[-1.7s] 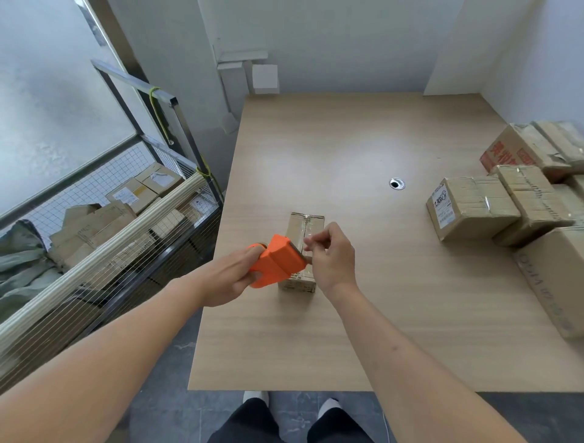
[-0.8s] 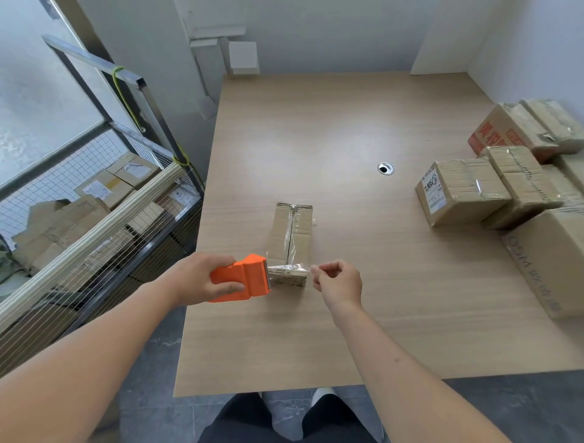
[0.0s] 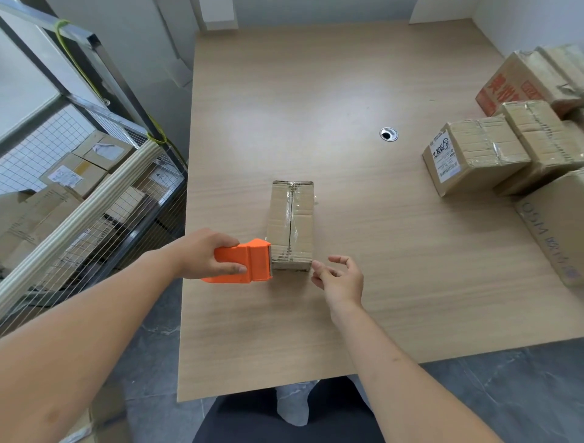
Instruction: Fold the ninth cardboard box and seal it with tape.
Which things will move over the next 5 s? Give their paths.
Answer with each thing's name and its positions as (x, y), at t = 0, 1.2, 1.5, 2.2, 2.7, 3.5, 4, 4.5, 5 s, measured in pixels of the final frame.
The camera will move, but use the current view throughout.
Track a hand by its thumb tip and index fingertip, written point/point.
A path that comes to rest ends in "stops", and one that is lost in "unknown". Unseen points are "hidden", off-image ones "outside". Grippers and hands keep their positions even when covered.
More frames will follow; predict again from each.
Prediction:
small narrow cardboard box: (291, 224) (296, 215) (296, 213) (297, 210) (295, 210) (294, 210) (294, 211) (286, 213) (288, 220)
orange tape dispenser: (239, 263) (242, 257) (229, 264) (246, 266) (245, 268) (245, 269) (247, 272) (250, 272) (228, 269)
left hand: (246, 268)/(227, 263) (244, 260)/(241, 251) (235, 267)/(221, 261) (265, 260)/(254, 255) (266, 260)/(251, 258) (265, 261)/(250, 261) (267, 261)/(250, 262) (262, 261)/(245, 270) (236, 270)/(225, 268)
right hand: (314, 265)/(328, 264) (310, 251)/(309, 253) (314, 248)/(315, 252) (278, 250)/(294, 241) (280, 256)/(292, 245) (280, 257)/(292, 246) (280, 256)/(292, 247) (282, 261)/(295, 244) (321, 253)/(313, 226)

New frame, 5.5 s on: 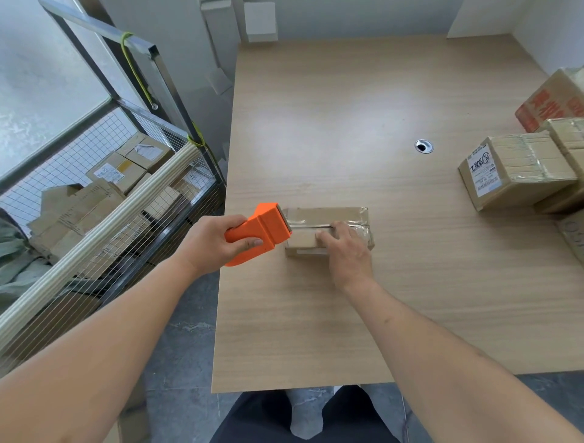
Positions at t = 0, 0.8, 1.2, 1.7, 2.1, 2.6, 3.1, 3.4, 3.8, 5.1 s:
small narrow cardboard box: (327, 228) (333, 216) (333, 216) (333, 216) (333, 216) (333, 216) (333, 216) (333, 216) (335, 209) (328, 200)
orange tape dispenser: (256, 235) (263, 231) (270, 226) (275, 230) (283, 252) (271, 261) (277, 255) (278, 252) (282, 250) (274, 252)
left hand: (260, 241)/(247, 238) (268, 246)/(267, 230) (274, 241)/(273, 225) (278, 249)/(278, 225) (282, 268)/(285, 232) (271, 270)/(270, 256) (275, 262)/(279, 251) (276, 260)/(281, 250) (279, 258)/(288, 243) (276, 257)/(280, 240)
right hand: (340, 254)/(325, 238) (331, 232)/(314, 222) (310, 224)/(296, 216) (313, 229)/(306, 221) (317, 239)/(310, 233) (348, 261)/(346, 247) (356, 262)/(348, 251) (359, 259)/(349, 252) (351, 253)/(349, 249) (337, 250)/(332, 250)

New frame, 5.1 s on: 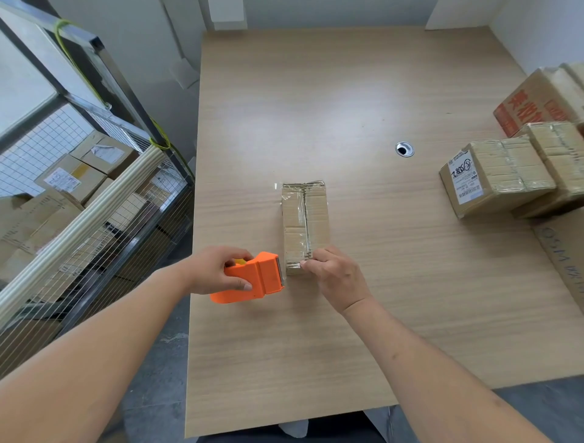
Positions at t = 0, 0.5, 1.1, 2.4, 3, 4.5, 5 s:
orange tape dispenser: (248, 279) (243, 280) (246, 282) (242, 290) (247, 285) (239, 266) (241, 266)
left hand: (251, 285)/(255, 264) (250, 287)/(250, 266) (252, 288)/(251, 266) (249, 296)/(249, 274) (261, 282)/(259, 273) (252, 256)/(242, 246) (250, 266)/(242, 250)

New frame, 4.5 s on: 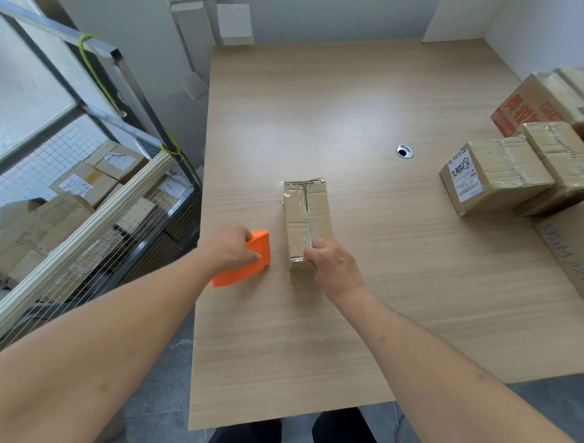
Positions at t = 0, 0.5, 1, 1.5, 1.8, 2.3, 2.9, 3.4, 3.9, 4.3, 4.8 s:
small narrow cardboard box: (308, 222) (308, 221) (309, 221) (307, 221) (308, 217) (306, 218) (306, 218) (306, 218) (308, 221) (314, 222) (328, 226)
orange tape dispenser: (245, 258) (246, 258) (249, 267) (251, 268) (251, 269) (250, 267) (250, 264) (247, 263) (249, 261) (237, 267) (237, 267)
left hand: (257, 249)/(248, 240) (255, 259)/(248, 244) (261, 277)/(252, 251) (262, 276)/(253, 250) (261, 277)/(253, 251) (258, 274)/(253, 248) (254, 274)/(243, 246) (253, 273)/(242, 253) (263, 266)/(255, 238) (304, 266)/(313, 255) (328, 281)/(320, 266)
right hand: (329, 266)/(317, 266) (329, 265)/(317, 266) (327, 271)/(317, 272) (300, 256)/(307, 254) (296, 246)/(285, 241) (282, 238)/(277, 240) (271, 240)/(271, 241) (282, 247)/(281, 241) (289, 261)/(293, 252) (325, 260)/(321, 257) (351, 261)/(358, 249)

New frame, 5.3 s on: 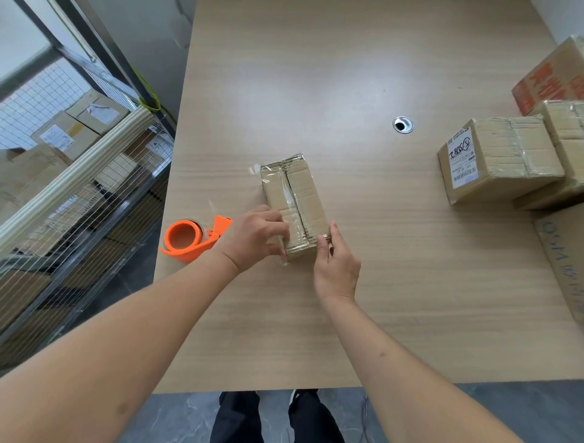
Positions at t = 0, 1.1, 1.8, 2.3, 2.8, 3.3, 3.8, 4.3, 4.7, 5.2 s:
small narrow cardboard box: (295, 204) (314, 217) (317, 220) (305, 214) (298, 216) (299, 215) (297, 207) (298, 209) (333, 233) (500, 316)
left hand: (286, 256)/(282, 242) (288, 255)/(297, 222) (289, 266)/(296, 233) (297, 267)/(294, 233) (274, 266)/(284, 251) (278, 249)/(285, 247) (242, 227)/(259, 203) (246, 215)/(257, 193) (264, 219)/(285, 186) (426, 288)/(456, 243)
right hand: (322, 236)/(333, 222) (335, 233)/(345, 198) (301, 268)/(306, 255) (318, 267)/(310, 253) (332, 258)/(311, 254) (325, 263)/(307, 234) (269, 246)/(301, 211) (271, 233)/(308, 199) (293, 254)/(336, 215) (460, 351)/(525, 298)

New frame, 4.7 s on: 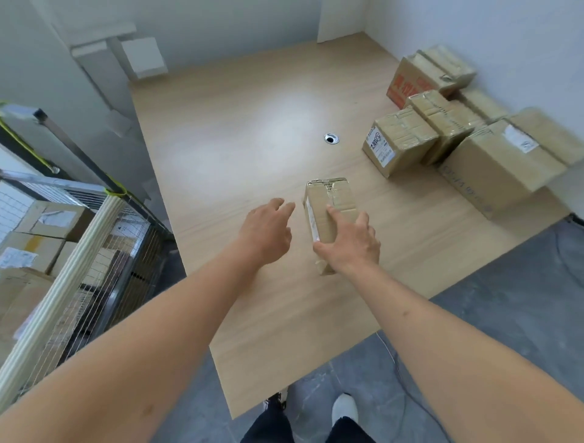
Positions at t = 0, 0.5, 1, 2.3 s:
small narrow cardboard box: (332, 219) (453, 220) (513, 208) (457, 179)
left hand: (286, 227)/(289, 201) (404, 219)/(406, 189) (472, 207)/(469, 182) (445, 198)/(431, 189)
right hand: (315, 242)/(330, 206) (435, 242)/(451, 202) (502, 233)/(509, 196) (452, 201)/(452, 177)

